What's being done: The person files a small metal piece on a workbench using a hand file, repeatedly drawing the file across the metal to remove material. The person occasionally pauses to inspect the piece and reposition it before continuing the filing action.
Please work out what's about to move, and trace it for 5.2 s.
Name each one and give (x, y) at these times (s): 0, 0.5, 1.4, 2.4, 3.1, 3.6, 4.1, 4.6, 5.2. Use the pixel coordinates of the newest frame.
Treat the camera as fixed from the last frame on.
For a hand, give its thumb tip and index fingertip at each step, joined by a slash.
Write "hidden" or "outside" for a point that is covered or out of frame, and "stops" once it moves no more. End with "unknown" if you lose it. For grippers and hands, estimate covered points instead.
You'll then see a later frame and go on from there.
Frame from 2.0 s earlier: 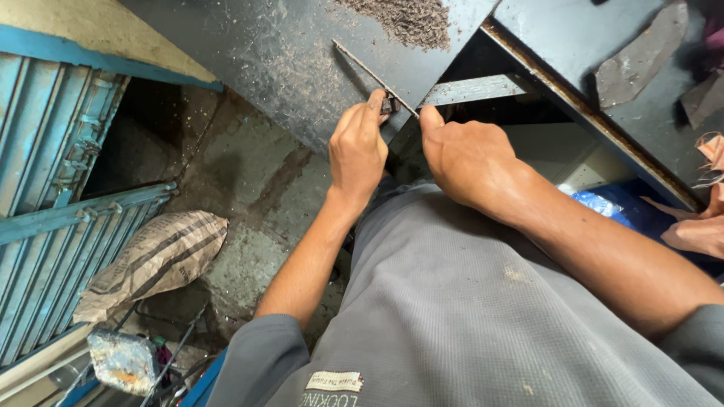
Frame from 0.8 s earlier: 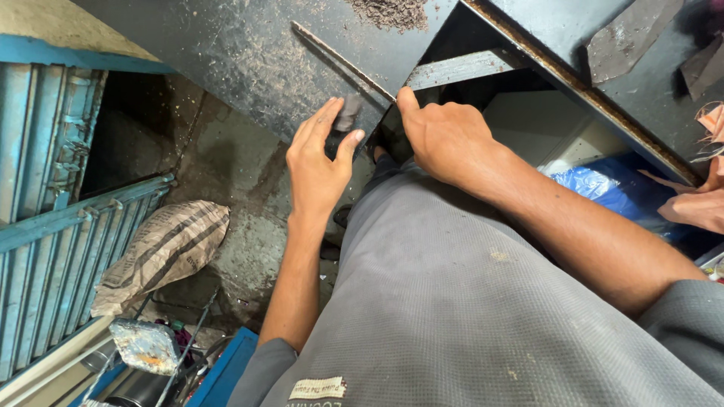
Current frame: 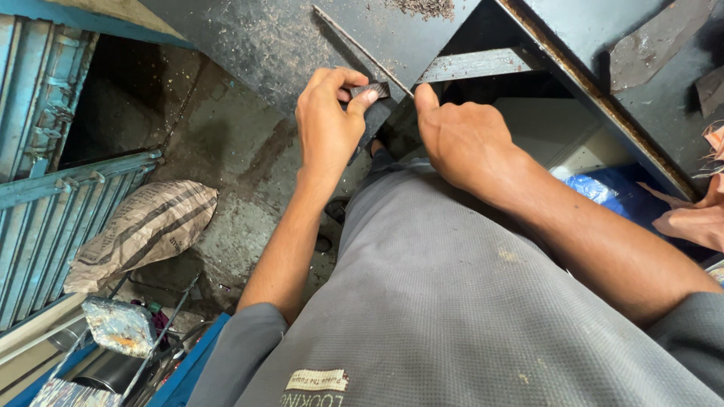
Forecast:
long narrow file-like knife: (371, 59) (359, 56) (350, 54) (345, 48) (347, 49) (349, 54) (342, 48) (345, 53) (338, 51)
left hand: (372, 92)/(363, 81) (374, 81)/(363, 83) (369, 80)/(358, 84) (361, 73)/(354, 84) (363, 72)/(356, 85) (360, 71)/(354, 85) (360, 74)/(354, 89) (358, 71)/(353, 89) (361, 80)/(353, 96)
right hand: (441, 129)/(439, 108) (429, 129)/(427, 108) (420, 123)/(418, 107) (407, 116)/(407, 96) (415, 120)/(412, 101) (416, 130)/(411, 105) (408, 119)/(403, 95) (414, 129)/(407, 99) (405, 118)/(399, 94)

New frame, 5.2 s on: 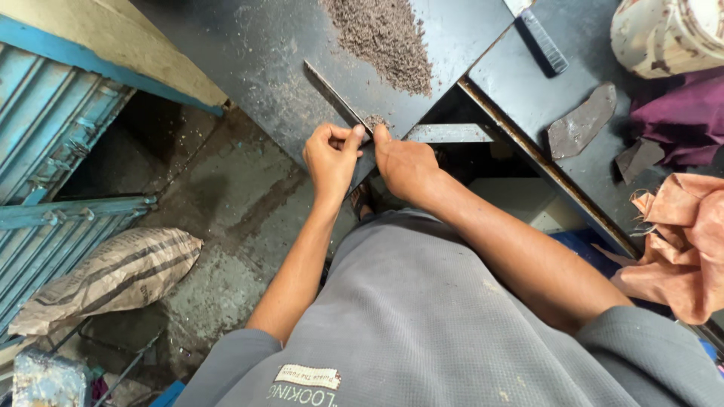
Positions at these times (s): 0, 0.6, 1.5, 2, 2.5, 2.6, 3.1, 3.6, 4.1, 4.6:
long narrow file-like knife: (344, 104) (348, 106) (345, 105) (340, 99) (350, 79) (356, 76) (375, 72) (345, 133) (385, 85) (384, 107)
small dark brown piece: (363, 136) (348, 132) (346, 131) (347, 132) (343, 137) (342, 132) (320, 137) (290, 134) (264, 138) (353, 145)
left hand: (359, 125)/(352, 137) (355, 120)/(349, 129) (355, 120)/(348, 129) (358, 120)/(351, 130) (355, 138)/(342, 123) (352, 136)/(339, 123) (327, 136)/(312, 130) (289, 143)/(285, 136) (262, 146)/(256, 140) (362, 148)/(359, 138)
right hand: (391, 160)/(388, 141) (397, 165)/(394, 147) (396, 170)/(393, 146) (382, 162)/(386, 142) (386, 137)/(392, 115) (390, 127)/(398, 109) (411, 115)/(415, 102) (410, 169)/(401, 153) (435, 123)/(430, 112) (429, 152)/(434, 135)

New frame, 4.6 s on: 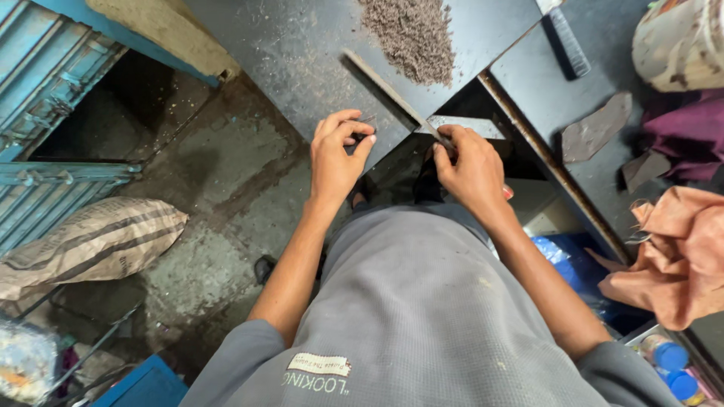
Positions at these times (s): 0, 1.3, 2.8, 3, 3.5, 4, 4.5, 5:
long narrow file-like knife: (396, 97) (375, 99) (373, 104) (371, 105) (362, 104) (366, 99) (365, 100) (370, 103)
small dark brown piece: (361, 133) (387, 122) (376, 128) (380, 127) (377, 123) (381, 121) (380, 124) (381, 127)
left hand: (370, 137)/(368, 126) (377, 124)/(377, 126) (375, 136)/(371, 120) (370, 128)/(368, 126) (369, 127)/(367, 118) (371, 128)/(370, 121) (372, 131)/(374, 116) (381, 135)/(373, 123)
right hand: (437, 147)/(443, 130) (426, 153)/(426, 141) (425, 162)/(423, 146) (425, 165)/(422, 150) (414, 160)/(414, 150) (413, 162)/(412, 144) (414, 164)/(412, 146) (418, 166)/(416, 146)

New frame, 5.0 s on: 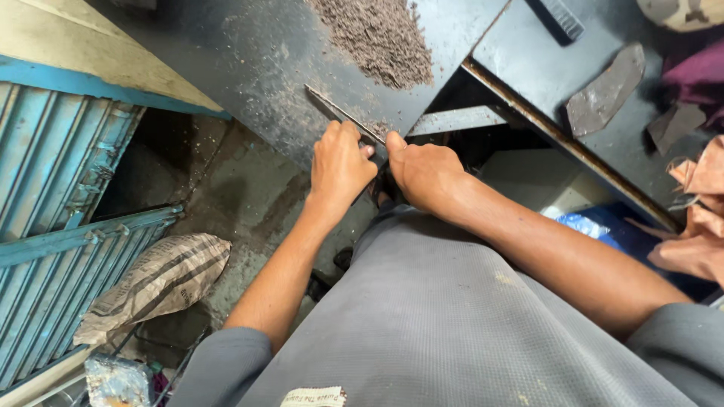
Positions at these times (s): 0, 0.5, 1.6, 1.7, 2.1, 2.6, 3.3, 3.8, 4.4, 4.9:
right hand: (412, 172)/(407, 152) (405, 170)/(402, 152) (416, 162)/(405, 138) (419, 160)/(408, 133) (412, 160)/(407, 141) (405, 162)/(401, 147) (415, 162)/(408, 142) (416, 164)/(406, 140) (401, 150)/(395, 138) (428, 173)/(414, 139)

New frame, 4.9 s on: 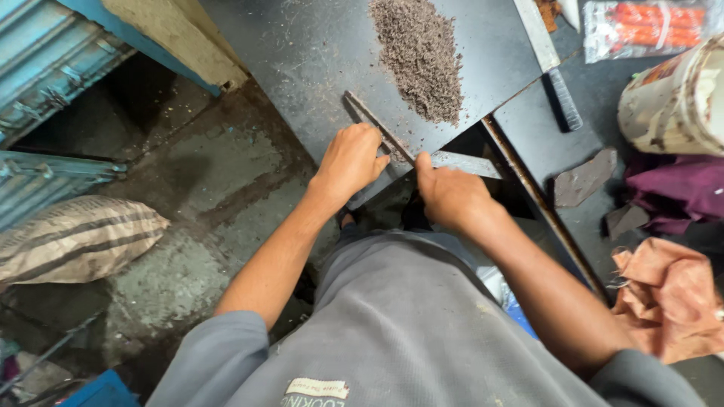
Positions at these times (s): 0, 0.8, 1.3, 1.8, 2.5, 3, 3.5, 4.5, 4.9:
long narrow file-like knife: (386, 133) (384, 136) (398, 129) (394, 131) (388, 124) (385, 125) (380, 123) (390, 125) (385, 117)
small dark brown piece: (384, 149) (381, 149) (382, 148) (387, 147) (395, 150) (393, 151) (395, 156) stops
left hand: (387, 159)/(372, 149) (386, 157)/(371, 146) (387, 160)/(380, 138) (384, 150)/(384, 137) (397, 139)/(389, 140) (398, 142)/(389, 144) (397, 145)/(387, 150) stops
right hand: (436, 200)/(432, 166) (433, 193)/(428, 168) (422, 183)/(438, 168) (438, 194)/(436, 172) (430, 186)/(429, 171) (427, 185)/(428, 175) (418, 186)/(419, 174) (428, 197)/(428, 173) (419, 183)/(419, 167)

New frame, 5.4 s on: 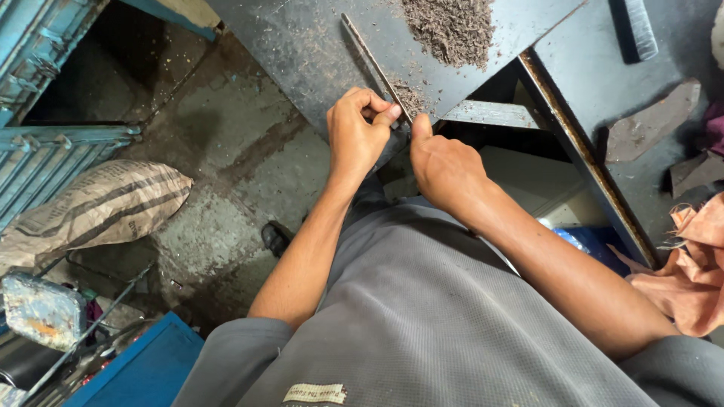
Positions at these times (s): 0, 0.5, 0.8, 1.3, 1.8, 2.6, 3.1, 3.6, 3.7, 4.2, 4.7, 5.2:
long narrow file-like knife: (382, 76) (381, 75) (379, 80) (374, 75) (389, 62) (377, 65) (389, 91) (388, 85) (394, 87) (392, 99) (384, 89) (382, 85)
small dark brown piece: (394, 120) (397, 119) (392, 121) (392, 125) (379, 124) (327, 106) (253, 109) (338, 121) (341, 116) (381, 113) (392, 116) (393, 117)
left hand: (396, 106)/(384, 111) (395, 104)/(383, 112) (394, 106)/(381, 112) (393, 112)/(381, 119) (389, 131)/(381, 109) (319, 109)/(321, 98) (241, 116)/(245, 108) (339, 125)/(339, 106) (335, 125)/(328, 96) (378, 120)/(373, 105) (379, 113)/(376, 117) (378, 110)/(377, 111)
right hand: (428, 157)/(429, 137) (428, 163)/(430, 134) (428, 155)/(428, 138) (418, 149)/(419, 125) (407, 123)/(432, 103) (422, 118)/(429, 113) (444, 134)/(451, 132) (432, 138)/(443, 129) (439, 144)/(451, 129) (437, 157)/(451, 147) (441, 151)/(439, 139) (438, 155)/(439, 142)

